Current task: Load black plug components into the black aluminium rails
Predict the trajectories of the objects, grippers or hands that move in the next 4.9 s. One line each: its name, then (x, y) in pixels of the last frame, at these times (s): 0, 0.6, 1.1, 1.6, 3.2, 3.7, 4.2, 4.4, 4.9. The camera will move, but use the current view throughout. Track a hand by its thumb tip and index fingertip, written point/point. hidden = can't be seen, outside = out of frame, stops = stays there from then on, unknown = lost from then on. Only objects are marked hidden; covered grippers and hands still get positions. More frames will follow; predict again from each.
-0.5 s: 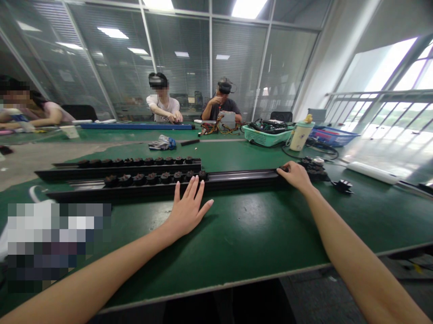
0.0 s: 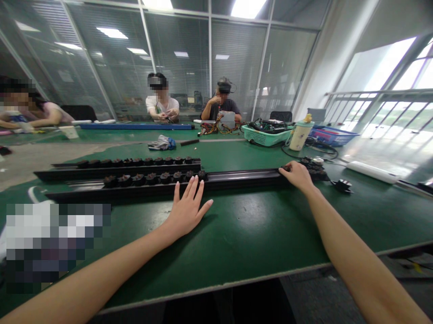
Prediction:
black plug component: (288, 168) (290, 168) (292, 168) (297, 168) hidden (335, 179) stops
right hand: (280, 169)/(285, 169) (283, 169)/(287, 168) (284, 169)/(290, 168) (286, 170)/(293, 172) unknown

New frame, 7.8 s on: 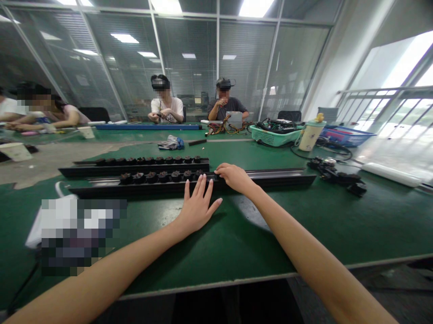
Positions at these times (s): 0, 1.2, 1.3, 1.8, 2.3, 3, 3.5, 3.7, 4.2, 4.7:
black plug component: (220, 175) (226, 174) (227, 174) (230, 174) (232, 174) stops
right hand: (222, 175)/(214, 175) (228, 175)/(219, 175) (229, 175)/(220, 175) (232, 174)/(224, 174) (233, 174)/(225, 175) (229, 172)/(226, 177) stops

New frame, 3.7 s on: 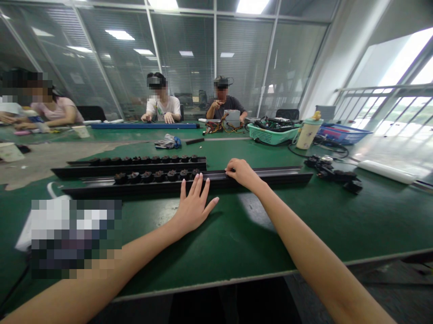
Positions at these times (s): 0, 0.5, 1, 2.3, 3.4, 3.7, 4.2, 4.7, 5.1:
right hand: (228, 172)/(226, 176) (227, 172)/(225, 173) (227, 170)/(225, 174) (236, 169)/(231, 169) (238, 169)/(233, 173) (238, 169)/(233, 172) (240, 169)/(236, 172) stops

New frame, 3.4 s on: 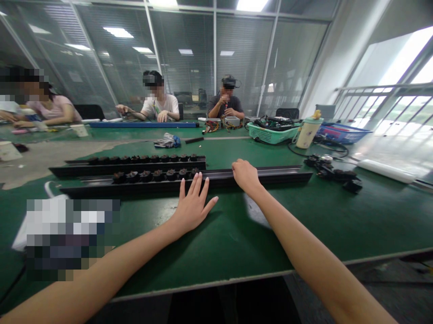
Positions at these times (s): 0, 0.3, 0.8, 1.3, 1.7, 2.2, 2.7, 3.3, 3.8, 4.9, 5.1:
right hand: (237, 168)/(233, 172) (237, 168)/(232, 171) (239, 168)/(235, 171) (241, 168)/(236, 171) (242, 168)/(236, 171) (243, 168)/(237, 171) (246, 168)/(240, 170) (245, 168)/(240, 171) (242, 170)/(239, 172) stops

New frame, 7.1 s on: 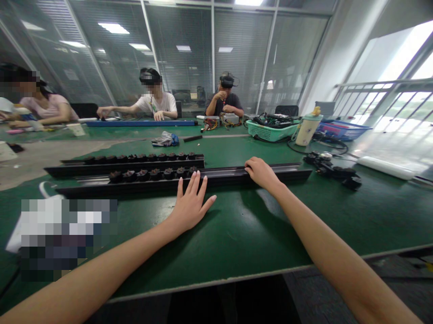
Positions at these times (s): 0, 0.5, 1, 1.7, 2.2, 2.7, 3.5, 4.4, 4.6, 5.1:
black plug component: (248, 167) (249, 167) (252, 167) (254, 166) (256, 166) (258, 165) (261, 165) stops
right hand: (247, 168)/(244, 170) (247, 168)/(244, 170) (249, 168)/(247, 169) (250, 168)/(247, 169) (252, 167)/(250, 169) (251, 166)/(255, 167) (254, 166)/(260, 167) (258, 165)/(263, 167) stops

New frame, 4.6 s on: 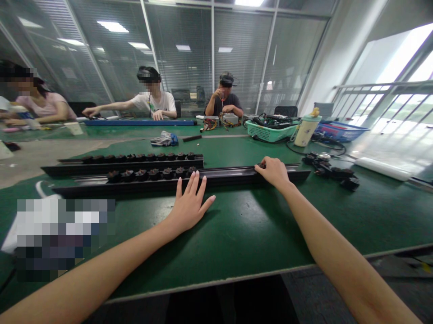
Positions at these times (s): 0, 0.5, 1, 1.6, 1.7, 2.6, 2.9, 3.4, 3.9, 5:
black plug component: (262, 165) (263, 165) (264, 165) (265, 165) (264, 165) (265, 165) (266, 165) (267, 164) (269, 164) (273, 165)
right hand: (257, 166)/(261, 167) (257, 165)/(262, 167) (258, 166)/(262, 167) (259, 166)/(264, 167) (260, 166)/(264, 167) (261, 166)/(265, 166) (261, 166)/(266, 166) (263, 165)/(268, 166) (265, 165)/(270, 165) (270, 165)/(275, 165)

